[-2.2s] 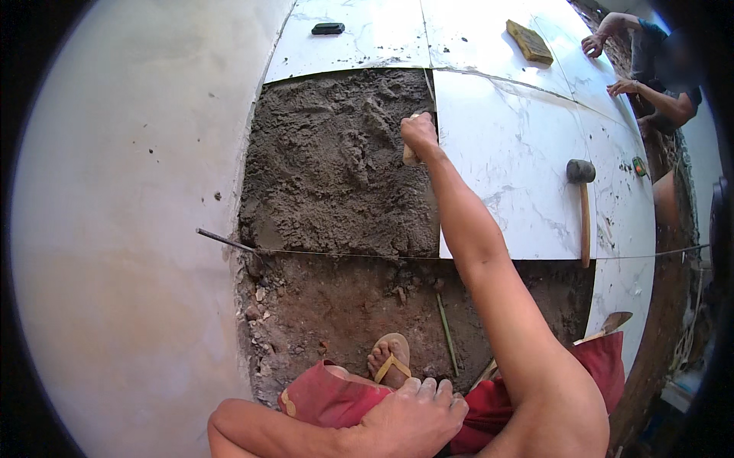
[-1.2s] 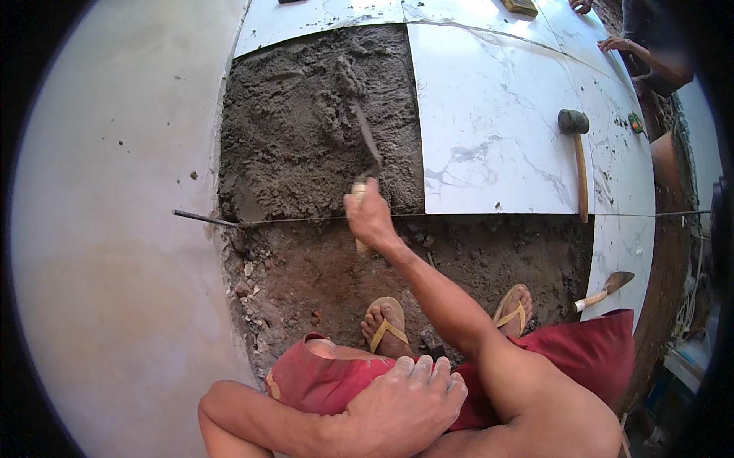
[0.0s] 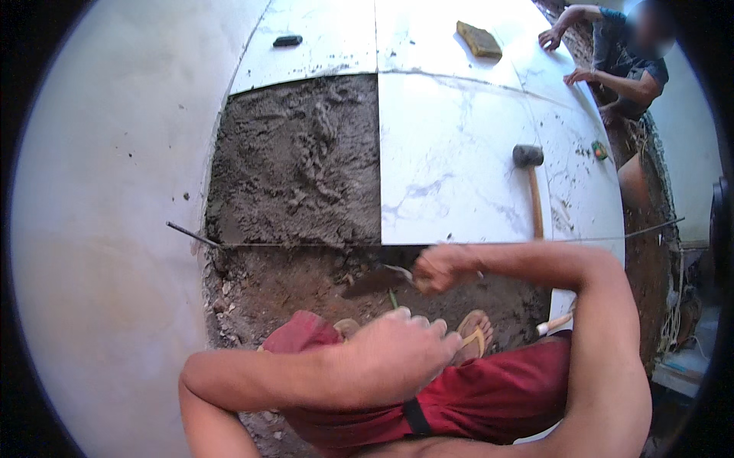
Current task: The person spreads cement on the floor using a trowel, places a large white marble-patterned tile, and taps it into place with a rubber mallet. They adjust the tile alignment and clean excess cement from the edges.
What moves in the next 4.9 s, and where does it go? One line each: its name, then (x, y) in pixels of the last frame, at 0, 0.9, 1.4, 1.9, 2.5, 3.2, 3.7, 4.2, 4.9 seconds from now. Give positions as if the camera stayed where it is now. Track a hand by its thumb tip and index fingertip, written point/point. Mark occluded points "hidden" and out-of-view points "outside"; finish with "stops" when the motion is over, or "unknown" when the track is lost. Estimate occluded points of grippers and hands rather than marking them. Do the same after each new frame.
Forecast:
trowel with ribbed cream handle: (396, 276) (445, 297) stops
rubber mallet with wooden handle: (532, 181) (510, 104) (489, 111) (487, 161) stops
dirty yellow sponge: (479, 41) (479, 41) (479, 41) (479, 41) (494, 51) (457, 75) (332, 50) (518, 79) (386, 67)
left hand: (423, 368)/(440, 340) (430, 145)/(414, 99) (426, 149)/(412, 101) (430, 148)/(413, 102) (425, 148)/(407, 103) (429, 148)/(415, 106) (425, 138)/(414, 113) (430, 147)/(417, 110) (430, 130)/(416, 104)
right hand: (423, 289)/(431, 283) (504, 146)/(502, 146) (499, 152)/(503, 149) (497, 85)/(506, 68) (515, 69)/(513, 60) (470, 91)/(468, 79) (344, 64)/(343, 60) (530, 79)/(519, 78) (385, 80)/(386, 74)

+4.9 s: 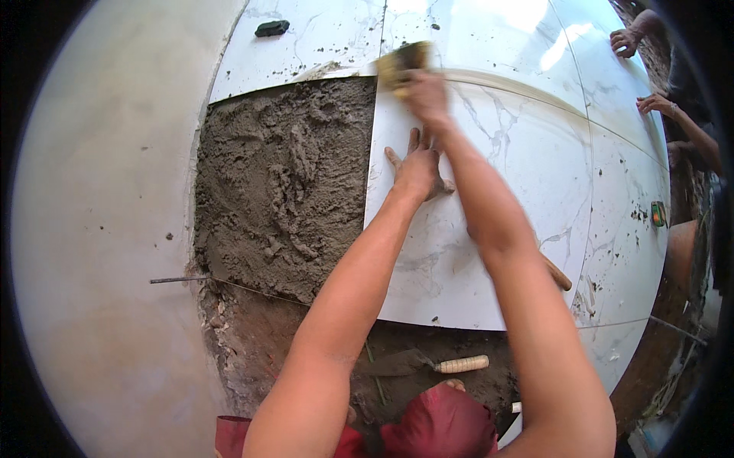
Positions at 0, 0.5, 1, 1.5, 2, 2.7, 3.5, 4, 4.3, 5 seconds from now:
rubber mallet with wooden handle: (554, 273) (554, 273) (546, 258) (613, 218) (616, 227) (599, 270) (563, 321) (548, 376) (528, 400) (531, 377)
dirty yellow sponge: (403, 66) (602, 142) (620, 212) stops
left hand: (451, 169)/(438, 127) (445, 193)/(441, 127) (504, 176)/(497, 125) (505, 182)/(511, 128) unknown
right hand: (401, 85)/(404, 74) (600, 156)/(602, 149) (520, 272)/(533, 257) (563, 237)/(561, 240) (569, 244)/(553, 251) (539, 306)/(532, 304) (520, 353)/(517, 342) (522, 382)/(533, 370) (523, 403)/(533, 388) (533, 379)/(543, 370)

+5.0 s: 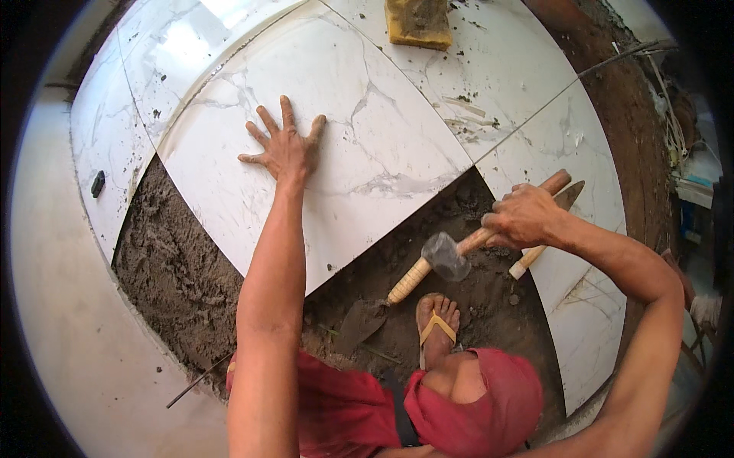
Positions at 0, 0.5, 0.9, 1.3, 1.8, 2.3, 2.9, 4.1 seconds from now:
rubber mallet with wooden handle: (476, 239) (382, 130) (360, 92) stops
dirty yellow sponge: (417, 22) (417, 22) (417, 22) (417, 22) (417, 22) (417, 22) (481, 31) (517, 40)
thin spacer stick: hidden hidden (491, 27) (488, 47) (472, 160) (456, 137) hidden hidden
right hand: (494, 235)/(499, 218) (408, 161)/(413, 152) (473, 29)/(476, 23) (487, 48)/(490, 48) (479, 159)/(475, 156) (466, 160)/(465, 148) (503, 65)/(499, 51) (437, 8)/(429, 2)

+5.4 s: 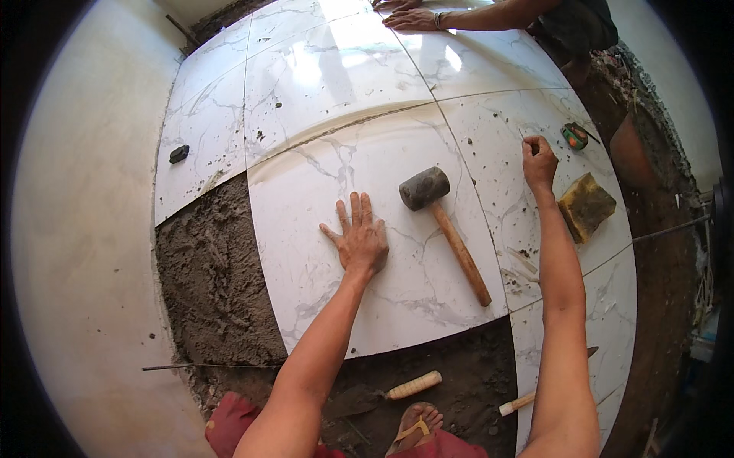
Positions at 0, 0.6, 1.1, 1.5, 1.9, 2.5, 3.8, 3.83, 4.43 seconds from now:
thin spacer stick: (525, 140) (524, 139) (516, 149) (509, 161) (472, 202) (444, 290) (443, 318) (436, 312) (322, 212)
right hand: (526, 143)/(527, 141) (528, 149)/(526, 147) (523, 158)/(521, 158) (521, 166)/(519, 166) (477, 210)/(472, 201) (454, 293)/(456, 290) (536, 250)/(531, 248) (542, 241)/(539, 234) (466, 132)/(467, 129)

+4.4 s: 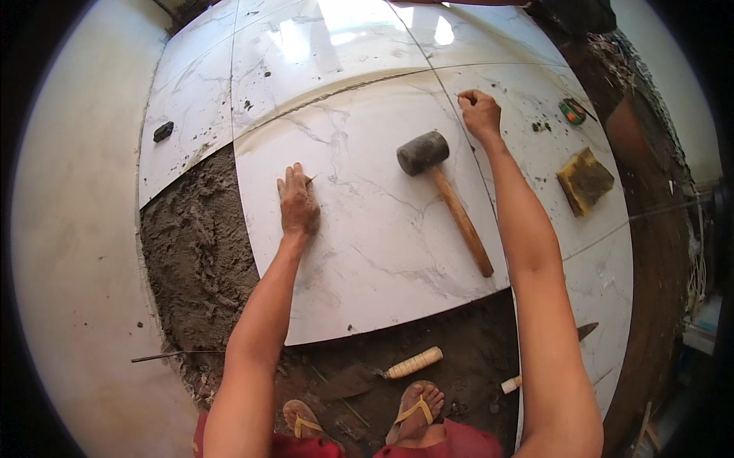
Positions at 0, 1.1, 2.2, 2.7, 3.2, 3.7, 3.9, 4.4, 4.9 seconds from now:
rubber mallet with wooden handle: (443, 185) (443, 185) (443, 185) (443, 185) (443, 185) (439, 178) (398, 183) (301, 199) (311, 207)
left hand: (308, 181)/(301, 167) (311, 180)/(307, 167) (372, 206)/(354, 143) (372, 207)/(354, 144) (368, 209)/(350, 144) (304, 210)/(288, 155) (276, 235)/(256, 181) (280, 235)/(260, 181) (280, 235)/(262, 179)
right hand: (461, 99)/(461, 96) (445, 83)/(451, 79) (434, 58)/(438, 58) (431, 66)/(434, 63) (461, 163)/(466, 140) (455, 240)/(466, 234) (404, 267)/(411, 262) (333, 255)/(347, 241) (332, 269)/(344, 265)

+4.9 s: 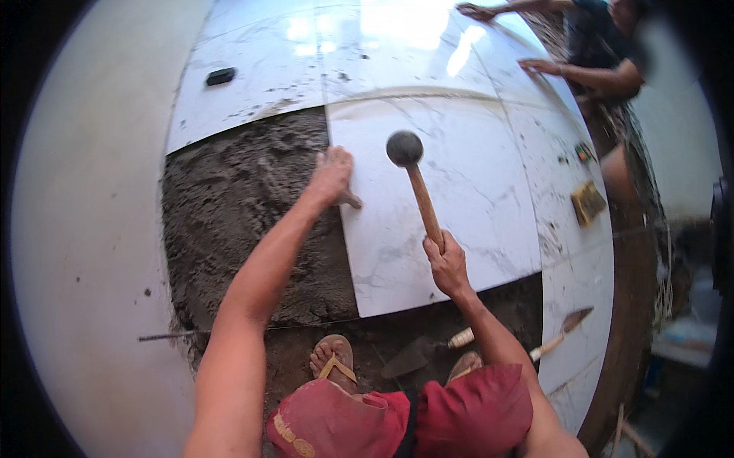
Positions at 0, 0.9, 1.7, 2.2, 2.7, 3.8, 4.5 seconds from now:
rubber mallet with wooden handle: (417, 183) (508, 213) (488, 338) (548, 320) (540, 211) (528, 153) (509, 113)
left hand: (355, 208)/(343, 151) (449, 172)/(441, 130) (464, 158)/(448, 123) (469, 164)/(451, 130) (470, 170)/(450, 136) (477, 97)/(482, 83) (455, 39)/(452, 27)
right hand: (425, 241)/(429, 241) (490, 248)/(483, 251) (497, 351)/(502, 344) (538, 342)/(536, 344) (532, 243)/(528, 242) (520, 177)/(514, 183) (506, 133)/(506, 135)

